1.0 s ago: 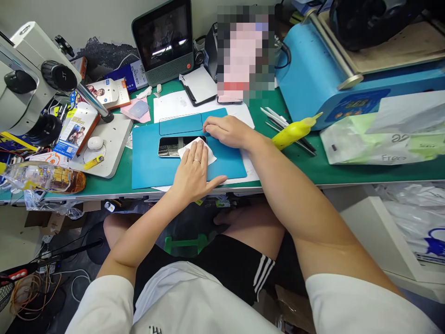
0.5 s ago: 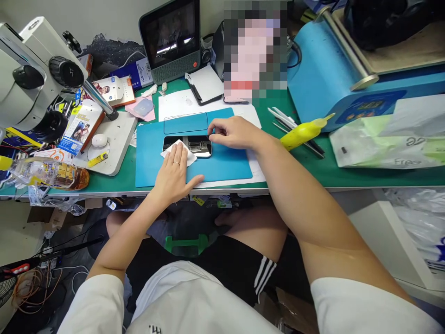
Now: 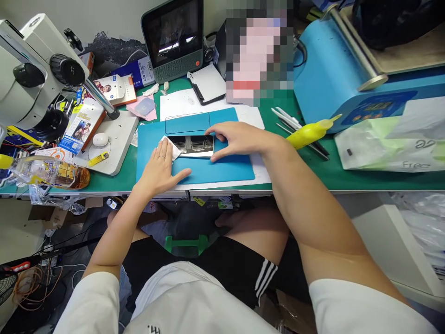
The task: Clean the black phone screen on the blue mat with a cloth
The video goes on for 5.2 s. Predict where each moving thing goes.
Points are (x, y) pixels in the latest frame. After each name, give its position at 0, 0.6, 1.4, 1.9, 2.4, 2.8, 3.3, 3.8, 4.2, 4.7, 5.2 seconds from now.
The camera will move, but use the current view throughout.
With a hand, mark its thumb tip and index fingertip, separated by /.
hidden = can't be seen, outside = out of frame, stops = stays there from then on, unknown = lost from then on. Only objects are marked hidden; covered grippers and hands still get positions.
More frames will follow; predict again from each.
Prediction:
white cleaning cloth: (167, 151) (173, 145) (178, 149) (196, 148) (171, 151) (164, 153) (166, 151) (195, 150) (200, 153) (178, 161) (165, 162)
left hand: (192, 170)/(172, 142) (191, 174)/(183, 139) (185, 167)/(190, 148) (208, 176)/(212, 143) (178, 171)/(184, 145) (174, 170)/(172, 143) (171, 159)/(171, 143) (200, 170)/(207, 143) (203, 173)/(212, 148) (181, 176)/(190, 154) (173, 178)/(171, 150)
right hand: (207, 162)/(203, 137) (204, 159)/(201, 139) (203, 158)/(198, 144) (203, 160)/(194, 132) (201, 155)/(192, 130) (198, 149)/(194, 134) (202, 139)/(197, 138) (212, 134)/(205, 141) stops

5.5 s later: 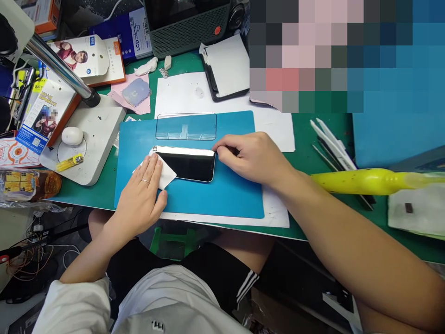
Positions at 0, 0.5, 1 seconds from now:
white cleaning cloth: (156, 172) (179, 165) (196, 164)
left hand: (164, 190)/(163, 160) (200, 186)/(190, 153) (223, 193)/(207, 154)
right hand: (219, 149)/(211, 156) (220, 148)/(209, 154) (210, 156)/(206, 162)

